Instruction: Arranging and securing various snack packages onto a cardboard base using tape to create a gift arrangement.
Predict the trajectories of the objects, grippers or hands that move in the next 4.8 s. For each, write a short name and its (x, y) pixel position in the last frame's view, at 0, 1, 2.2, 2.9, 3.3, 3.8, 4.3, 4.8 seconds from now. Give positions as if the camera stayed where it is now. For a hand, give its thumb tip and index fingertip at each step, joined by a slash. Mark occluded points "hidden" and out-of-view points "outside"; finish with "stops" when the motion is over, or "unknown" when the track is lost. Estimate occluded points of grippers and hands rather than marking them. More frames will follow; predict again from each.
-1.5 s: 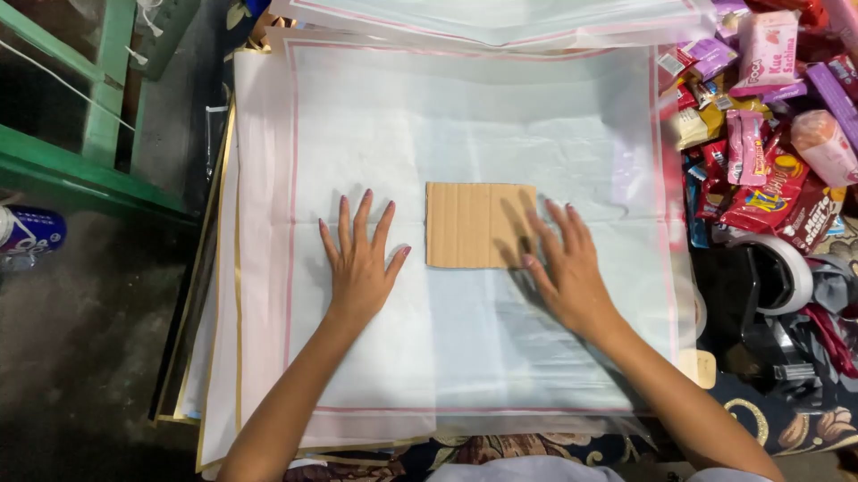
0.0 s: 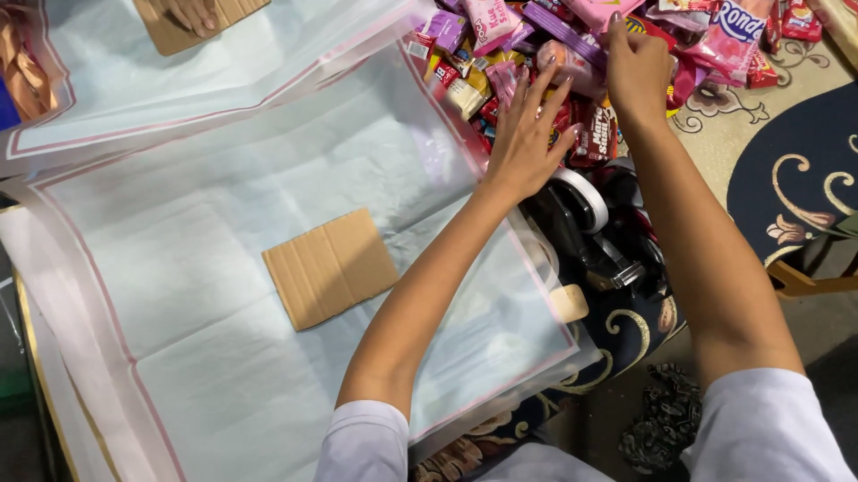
pink wafer pack: (603, 11) (565, 57) (303, 262) (314, 278) stops
left hand: (577, 126)/(568, 80) (469, 70)/(467, 48) (255, 288)/(230, 264) (274, 302)/(243, 279) (279, 298)/(239, 275) (327, 323)/(292, 288) (327, 322)/(294, 288) (419, 364)/(409, 382)
right hand: (616, 15)/(617, 69) (633, 112)/(642, 53) (328, 263)/(347, 200) (345, 278)/(361, 223) (347, 278)/(361, 223) (347, 317)/(347, 237) (362, 306)/(353, 239) (363, 305)/(354, 238)

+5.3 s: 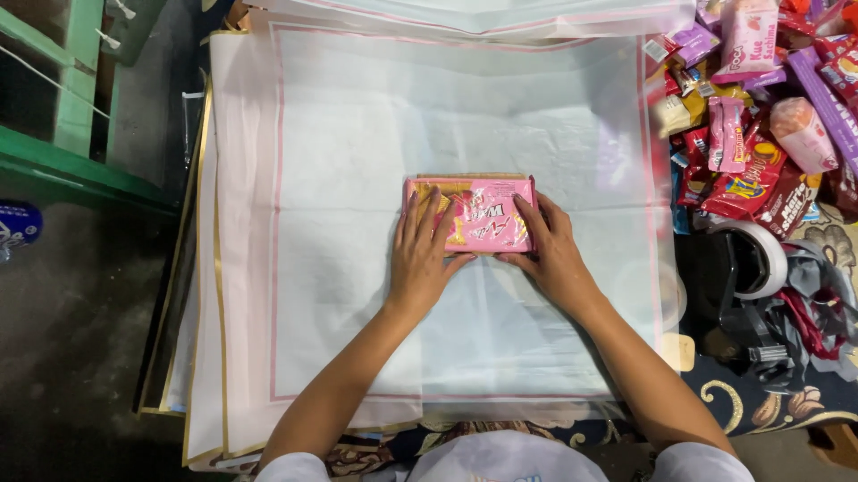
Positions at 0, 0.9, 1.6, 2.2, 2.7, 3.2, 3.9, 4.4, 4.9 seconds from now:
left hand: (473, 256)/(453, 204) (453, 260)/(452, 210) (456, 257)/(452, 207) (457, 260)/(452, 206) (452, 254)/(452, 206) (455, 251)/(454, 206) (453, 254)/(451, 203) (453, 255)/(452, 203) (471, 257)/(466, 224)
right hand: (497, 257)/(514, 194) (502, 258)/(517, 195) (500, 259)/(511, 202) (500, 257)/(512, 201) (502, 252)/(511, 200) (502, 253)/(511, 201) (502, 255)/(513, 200) (503, 253)/(513, 199) (540, 245)/(551, 197)

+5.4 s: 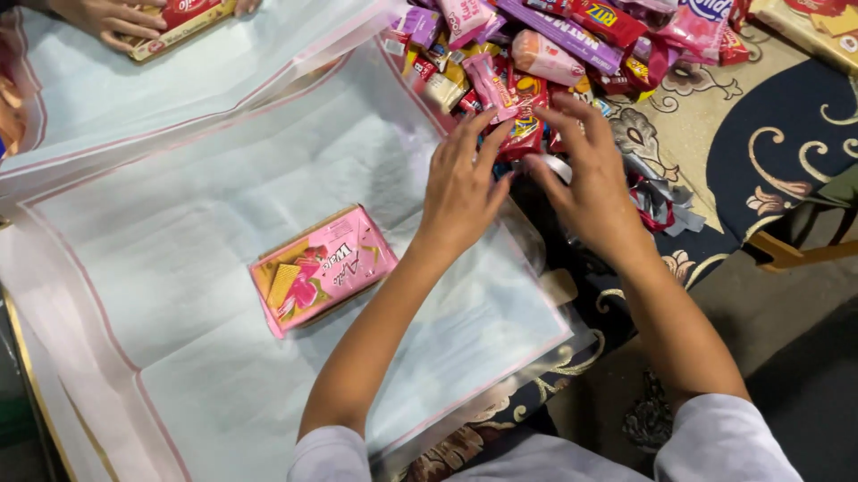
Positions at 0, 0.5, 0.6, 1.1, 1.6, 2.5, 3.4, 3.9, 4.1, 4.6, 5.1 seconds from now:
purple Matmat box: (560, 33) (560, 33) (554, 26) (576, 35) (522, 93) (461, 164) (456, 129) (432, 130) (394, 150) (255, 211) (239, 221)
purple Matmat box: hidden hidden hidden hidden (528, 26) (528, 26) (553, 35) (462, 96) (386, 180) (207, 279) (166, 295)
purple Matmat box: hidden hidden hidden hidden hidden hidden (573, 27) (496, 62) (423, 102) (262, 200) (252, 211)
left hand: (508, 174)/(511, 121) (537, 133)/(546, 87) (531, 133)/(546, 91) (526, 135)/(535, 102) (516, 114)/(513, 99) (444, 155)/(450, 141) (432, 127)/(451, 117) (425, 123)/(419, 104) (426, 143)/(403, 118) (256, 222)/(227, 203) (388, 333)/(370, 301)
right hand: (525, 158)/(533, 106) (591, 77)/(599, 36) (596, 76)/(596, 39) (621, 81)/(613, 58) (592, 112)/(573, 84) (551, 42)/(550, 37) (587, 46)/(555, 18) (544, 76)/(520, 47) (477, 108)/(445, 76) (278, 262)/(272, 169) (257, 269)/(263, 185)

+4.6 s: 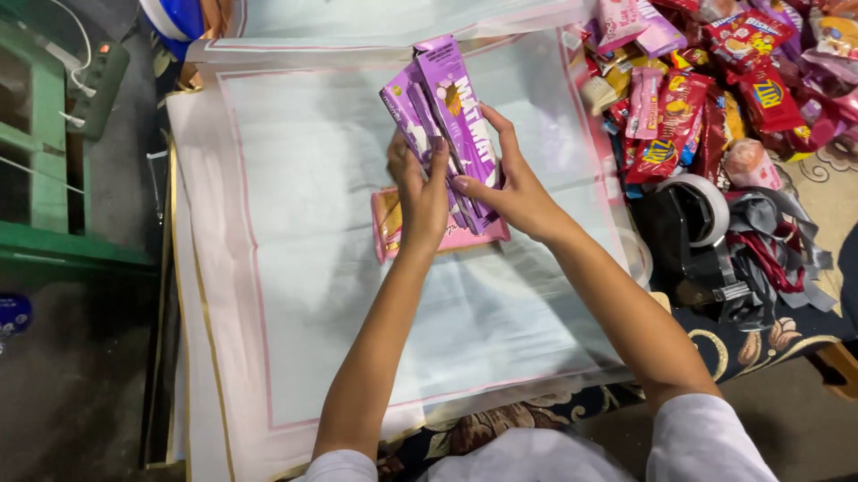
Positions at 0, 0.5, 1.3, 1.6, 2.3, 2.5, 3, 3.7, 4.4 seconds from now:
purple Matmat box: (420, 138) (400, 142) (395, 179) (396, 176) (404, 175) (401, 173) (422, 197) (344, 186) (365, 199)
purple Matmat box: (445, 154) (406, 157) (429, 205) (430, 204) (443, 199) (430, 187) (447, 206) (390, 196) (406, 187)
purple Matmat box: (460, 120) (436, 131) (463, 164) (474, 162) (488, 148) (483, 148) (492, 200) (563, 168) (501, 172)
left hand: (443, 139)/(411, 120) (531, 272)/(522, 240) (436, 202)/(416, 181) (433, 207)/(421, 186) (442, 196)/(425, 185) (432, 203)/(397, 178) (458, 223)/(445, 207) (405, 196)/(389, 190) (406, 202)/(393, 196)
right hand: (451, 180)/(476, 98) (422, 182)/(451, 113) (449, 209)/(484, 174) (470, 206)/(493, 170) (491, 186)/(496, 170) (475, 196)/(508, 164) (474, 195)/(477, 179) (557, 159)/(552, 155) (486, 196)/(512, 154)

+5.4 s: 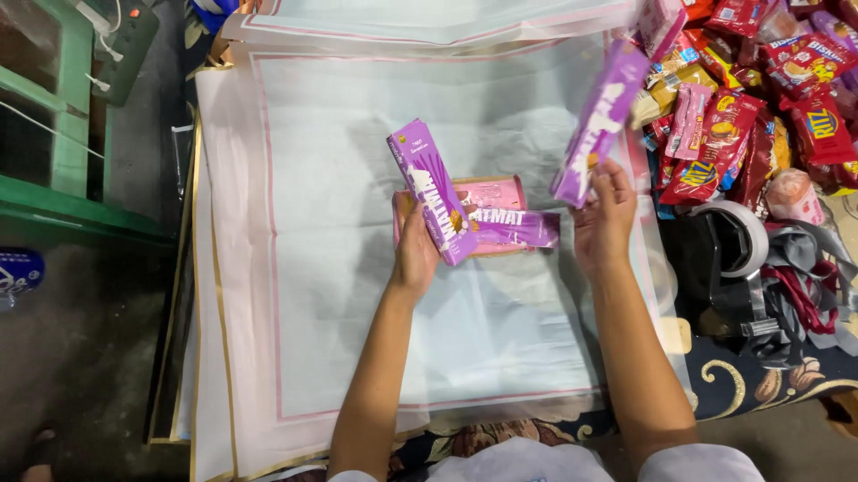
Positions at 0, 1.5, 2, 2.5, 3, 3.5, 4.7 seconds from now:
purple Matmat box: (432, 191) (355, 214) stops
purple Matmat box: (601, 123) (725, 81) stops
purple Matmat box: (499, 228) (478, 240) (466, 255) (462, 260) (467, 257) (467, 254) (468, 249)
left hand: (416, 200)/(440, 185) (425, 269)/(412, 220) (434, 268)/(441, 247) (434, 281)/(429, 245) (428, 279)/(421, 235) (435, 292)/(423, 242) (429, 265)/(429, 236)
right hand: (594, 173)/(598, 162) (499, 249)/(506, 223) (492, 264)/(497, 230) (486, 268)/(492, 256) (497, 262)/(504, 247) (496, 267)/(508, 250) (495, 258)/(502, 240)

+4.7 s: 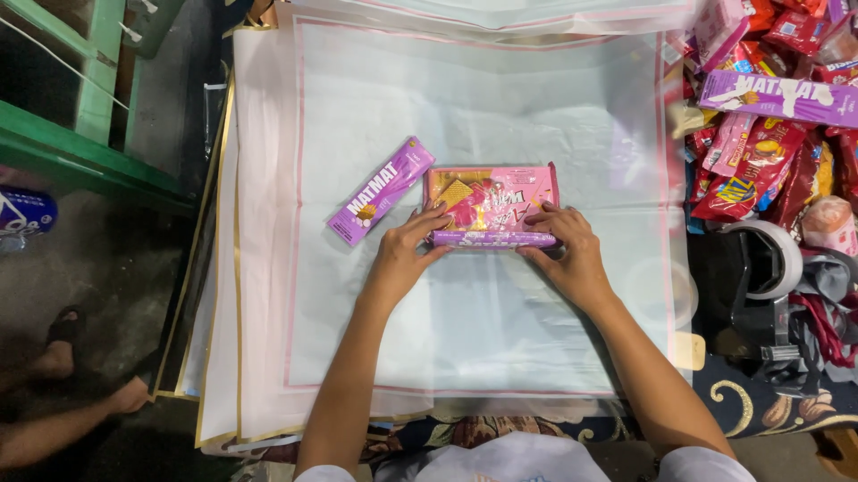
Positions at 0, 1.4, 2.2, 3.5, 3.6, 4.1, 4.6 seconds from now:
black tape dispenser: (751, 297) (751, 297) (751, 297) (796, 229) (724, 186) (635, 93) (616, 95)
left hand: (449, 250)/(454, 221) (491, 248)/(509, 210) (491, 251)/(509, 211) (476, 240)/(506, 208) (486, 248)/(507, 208) (489, 253)/(507, 213) (492, 253)/(509, 211)
right hand: (517, 251)/(527, 233) (517, 250)/(530, 237) (684, 270)/(689, 264) (787, 280)/outside (729, 231)/(784, 227) (618, 125)/(671, 114) (595, 130)/(647, 125)

